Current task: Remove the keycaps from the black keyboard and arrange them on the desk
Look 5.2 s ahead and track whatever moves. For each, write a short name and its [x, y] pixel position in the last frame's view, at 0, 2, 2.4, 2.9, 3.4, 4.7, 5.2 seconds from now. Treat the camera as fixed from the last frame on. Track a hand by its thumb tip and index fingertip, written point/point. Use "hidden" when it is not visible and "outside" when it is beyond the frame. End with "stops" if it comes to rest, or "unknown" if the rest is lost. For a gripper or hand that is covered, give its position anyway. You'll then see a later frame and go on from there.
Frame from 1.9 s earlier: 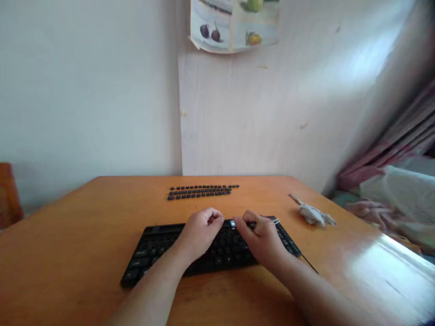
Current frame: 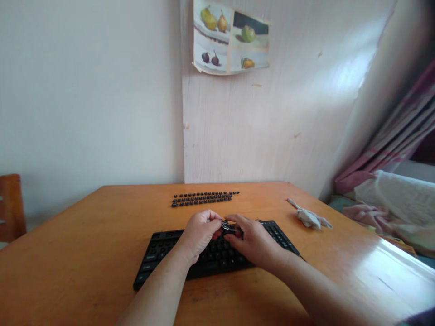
wire keycap puller: [235, 228] hidden [240, 196] [255, 182] [271, 204] [261, 206] [256, 210]
large black Enter keycap: [224, 225] hidden [235, 199] stops
left hand: [222, 222]/[222, 224] [193, 203]/[191, 208] [192, 202]/[190, 207] [188, 201]/[186, 204] [178, 198]/[175, 201] [142, 210]/[142, 213] [153, 208]/[165, 218]

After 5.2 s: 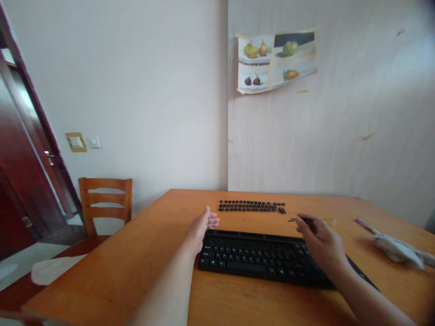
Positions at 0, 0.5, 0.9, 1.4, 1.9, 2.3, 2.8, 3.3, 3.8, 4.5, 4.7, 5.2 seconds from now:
wire keycap puller: [308, 222] [313, 217] [341, 211] [273, 220] [223, 229] [218, 231] [218, 234] [220, 235] stops
right hand: [298, 221]/[298, 217] [303, 214]/[304, 212] [328, 203]/[326, 208] [266, 218]/[266, 222] [215, 234]/[215, 235] [211, 238]/[211, 238] [212, 240]/[212, 241] stops

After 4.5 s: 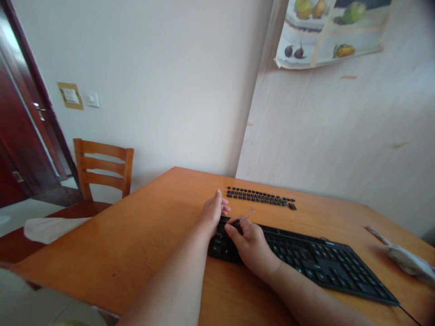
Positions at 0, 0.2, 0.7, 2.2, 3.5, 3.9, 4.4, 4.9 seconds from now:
wire keycap puller: [238, 225] [237, 225] [236, 224] [245, 213] [260, 209] [249, 218] [247, 201] [236, 200]
wide black keycap: hidden hidden hidden [226, 229] [236, 206] [236, 208] [238, 201] [229, 199]
left hand: [218, 189]/[228, 204] [219, 189]/[227, 204] [219, 189]/[228, 205] [220, 190]/[229, 205] [234, 203]/[233, 206] [235, 204]/[235, 207] [220, 198]/[221, 202] [219, 198]/[220, 203]
right hand: [229, 226]/[228, 227] [229, 227]/[228, 227] [227, 228]/[226, 228] [237, 213]/[236, 217] [253, 208]/[250, 207] [241, 213]/[239, 207] [243, 203]/[241, 201] [233, 201]/[232, 200]

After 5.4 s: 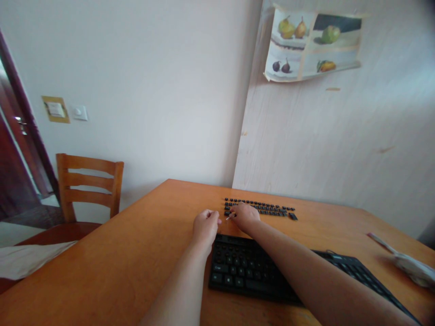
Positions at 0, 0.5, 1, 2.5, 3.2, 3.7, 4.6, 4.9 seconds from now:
wire keycap puller: [234, 215] [234, 214] [232, 215] [230, 214] [249, 200] [261, 229] [239, 244] [237, 244]
right hand: [232, 214]/[231, 214] [231, 215]/[231, 214] [233, 214]/[229, 213] [228, 213]/[228, 213] [242, 202]/[240, 203] [249, 228]/[248, 238] [230, 245]/[234, 257] [226, 248]/[230, 259]

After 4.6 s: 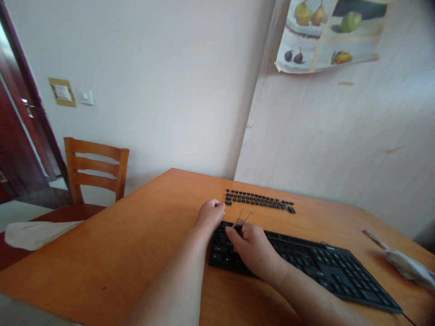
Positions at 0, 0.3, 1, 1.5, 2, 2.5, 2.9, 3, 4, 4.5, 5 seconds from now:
wire keycap puller: [239, 229] [236, 229] [252, 220] [263, 212] [260, 217] [254, 215] [249, 204] [248, 204] [241, 205] [246, 199] [255, 221]
small black keycap: hidden hidden [232, 233] [247, 212] [244, 211] [246, 209] [242, 204] [240, 204] [235, 203] stops
left hand: [223, 206]/[223, 211] [223, 206]/[223, 212] [229, 210]/[228, 216] [247, 214]/[247, 212] [242, 214]/[241, 206] [239, 207]/[236, 203] [218, 200]/[217, 202] [217, 200]/[217, 202] [219, 202]/[219, 204] [219, 202]/[219, 205] [222, 205]/[222, 208]
right hand: [230, 229]/[233, 240] [226, 231]/[229, 242] [241, 218]/[244, 230] [253, 208]/[253, 215] [251, 211]/[248, 208] [248, 214]/[248, 210] [245, 207]/[244, 205] [243, 206]/[242, 204] [239, 206]/[238, 204] [240, 199]/[239, 197] [243, 225]/[249, 228]

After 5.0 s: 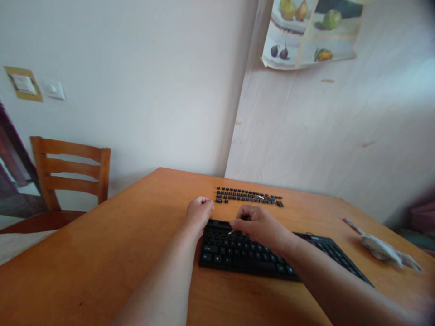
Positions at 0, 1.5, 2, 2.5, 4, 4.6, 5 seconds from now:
wire keycap puller: [245, 218] [251, 219] [257, 215] [250, 220] [237, 200] [236, 200] [240, 194]
small black keycap: hidden [230, 227] [238, 213] [237, 211] [232, 202] stops
left hand: [212, 204]/[212, 206] [222, 208]/[222, 210] [239, 213]/[239, 211] [237, 213]/[235, 205] [211, 199]/[211, 200] stops
right hand: [233, 223]/[238, 225] [238, 216]/[243, 224] [245, 209]/[245, 213] [241, 216]/[238, 211] [235, 201]/[233, 201] [234, 201]/[232, 201] [235, 195]/[234, 197]

